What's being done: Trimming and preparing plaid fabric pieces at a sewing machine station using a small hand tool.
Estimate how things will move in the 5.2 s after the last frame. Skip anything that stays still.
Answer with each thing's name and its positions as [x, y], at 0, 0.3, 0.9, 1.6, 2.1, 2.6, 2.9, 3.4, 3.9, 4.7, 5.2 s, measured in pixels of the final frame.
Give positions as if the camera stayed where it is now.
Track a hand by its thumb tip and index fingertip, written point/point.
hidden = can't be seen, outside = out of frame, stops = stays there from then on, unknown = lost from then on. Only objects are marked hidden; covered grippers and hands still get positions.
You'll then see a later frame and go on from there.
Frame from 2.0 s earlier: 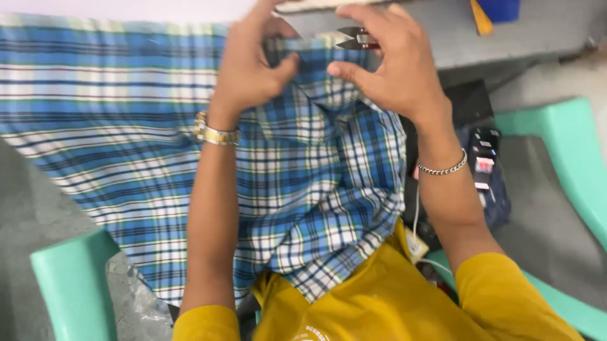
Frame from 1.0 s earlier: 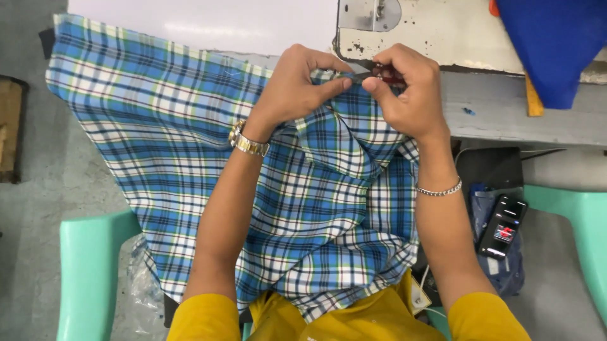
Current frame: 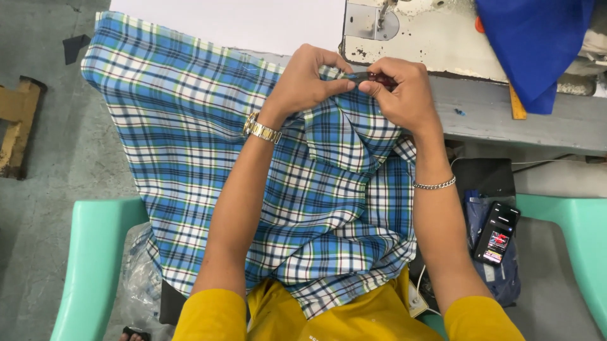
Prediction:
right hand: [355, 82]/[372, 87] [354, 83]/[371, 89] [356, 82]/[363, 82] stops

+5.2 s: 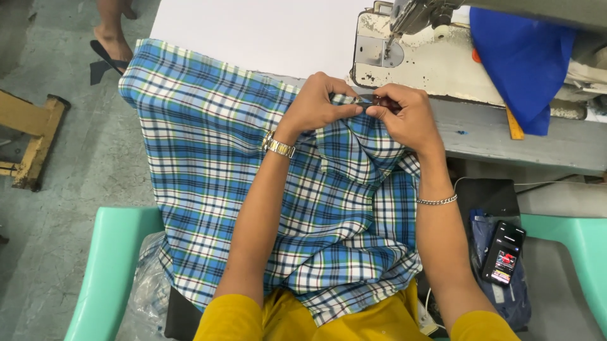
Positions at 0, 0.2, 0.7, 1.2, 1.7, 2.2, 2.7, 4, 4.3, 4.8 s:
small red-handled thread snips: [378, 100] [377, 101] [377, 101] [376, 104] [375, 103] [375, 105] [379, 106] [390, 111] [383, 102] [380, 105]
left hand: [364, 107]/[365, 104] [363, 109]/[364, 104] [364, 111]/[362, 106] [362, 110]/[363, 106] [362, 113]/[360, 108] [364, 112]/[360, 107] [363, 111]/[359, 107] [357, 102]/[350, 108] [357, 105]/[348, 111] [352, 106]/[350, 105]
right hand: [363, 107]/[370, 101] [362, 105]/[369, 101] [361, 107]/[370, 103] [360, 109]/[367, 103] [359, 108]/[367, 101] [361, 110]/[367, 98] [365, 112]/[370, 100] [361, 119]/[379, 111] [374, 101]/[374, 97] [369, 104]/[374, 105]

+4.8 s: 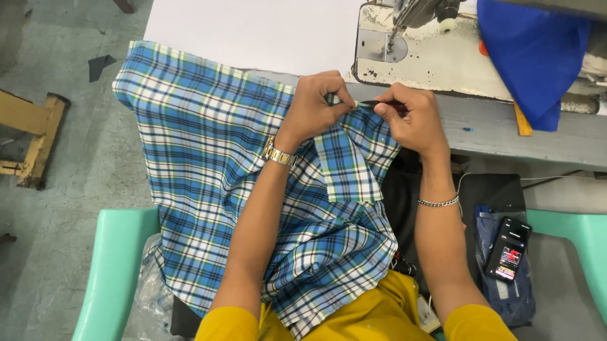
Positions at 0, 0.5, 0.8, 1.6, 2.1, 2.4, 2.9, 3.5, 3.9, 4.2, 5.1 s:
small red-handled thread snips: [383, 104] [387, 99] [391, 95] [386, 118] [385, 105] [382, 101] [378, 101] [377, 100] [374, 100] [375, 101] [370, 102]
left hand: [354, 106]/[352, 106] [357, 107]/[355, 99] [363, 99]/[359, 94] [351, 80]/[348, 93] [355, 101]/[355, 84] [356, 101]/[354, 79] [357, 109]/[357, 77] stops
right hand: [372, 104]/[377, 104] [380, 97]/[379, 97] [379, 105]/[381, 82] [367, 103]/[379, 115] [363, 111]/[374, 102] [374, 102]/[376, 105] [367, 103]/[373, 106] [365, 104]/[374, 108] [363, 106]/[372, 106] [364, 105]/[373, 109] [359, 110]/[369, 106]

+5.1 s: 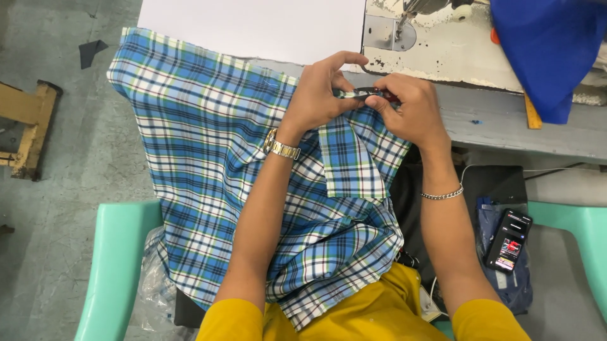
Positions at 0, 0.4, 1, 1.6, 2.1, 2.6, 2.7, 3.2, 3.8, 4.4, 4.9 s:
blue and white plaid fabric: [290, 179] [291, 180] [292, 181] [282, 177] [307, 179] [293, 183] [293, 181] [288, 179] stops
small red-handled thread snips: [377, 93] [378, 94] [417, 82] [412, 141] [463, 124] [431, 119] [427, 110] [397, 79] [394, 83] stops
left hand: [363, 103]/[366, 63] [365, 102]/[365, 64] [365, 104]/[367, 70] [357, 106]/[355, 100] [399, 87]/[383, 102] [373, 85]/[366, 99] [375, 79]/[368, 89] [372, 89]/[371, 86] stops
right hand: [367, 101]/[376, 96] [366, 98]/[376, 99] [421, 62]/[406, 59] [398, 127]/[405, 134] [453, 97]/[461, 111] [411, 98]/[412, 88] [403, 97]/[406, 87] [401, 85]/[397, 79] [389, 84]/[390, 83] [388, 82]/[391, 88] [384, 85]/[388, 85]

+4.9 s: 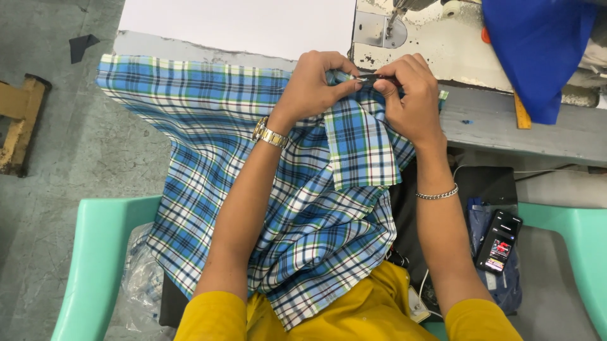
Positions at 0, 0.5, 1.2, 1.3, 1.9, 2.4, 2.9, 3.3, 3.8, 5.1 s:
blue and white plaid fabric: [275, 173] [275, 173] [275, 173] [275, 172] [275, 173] [277, 173] [282, 175] [276, 179] [278, 178] [254, 168]
small red-handled thread snips: [381, 77] [381, 75] [381, 79] [381, 79] [380, 78] [387, 85] [395, 92] [404, 91] [418, 80] [395, 77]
left hand: [362, 82]/[360, 79] [362, 80]/[359, 80] [364, 84]/[360, 82] [362, 84]/[360, 82] [363, 85]/[360, 83] [364, 81]/[359, 84] [336, 84]/[337, 82] [277, 84]/[282, 84] [155, 65]/[140, 74] [224, 47]/[236, 34]
right hand: [375, 78]/[379, 80] [377, 75]/[381, 78] [375, 78]/[380, 84] [374, 77]/[380, 82] [375, 77]/[381, 80] [360, 91]/[366, 70] [379, 78]/[382, 86] [397, 77]/[395, 89] [406, 59]/[407, 73] [385, 78]/[390, 87]

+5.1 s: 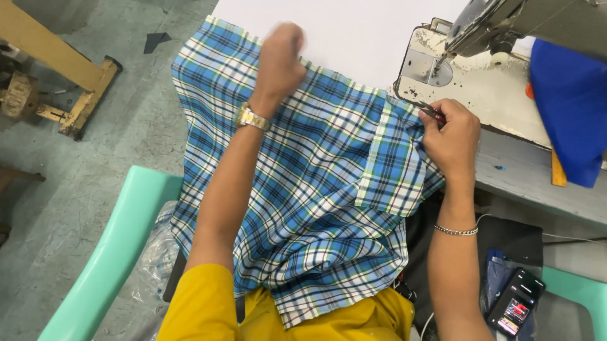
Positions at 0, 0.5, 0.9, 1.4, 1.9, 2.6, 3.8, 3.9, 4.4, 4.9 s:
blue and white plaid fabric: [285, 170] [294, 167] [295, 170] [295, 175] [295, 171] [305, 172] stops
small red-handled thread snips: [432, 113] [436, 115] [435, 113] [439, 116] [437, 120] [438, 115] [417, 103] stops
left hand: [284, 60]/[298, 50] [378, 103]/[389, 84] [380, 108]/[396, 94] [382, 116]/[383, 118] [396, 117]/[402, 103] [407, 107]/[408, 103] [403, 105]/[399, 101] stops
right hand: [423, 112]/[427, 121] [424, 111]/[429, 120] [425, 112]/[428, 119] [425, 105]/[429, 113] [423, 105]/[424, 113] [408, 114]/[422, 105] [417, 101]/[419, 105] [416, 102]/[417, 106] [415, 102]/[419, 112] [413, 104]/[417, 112]

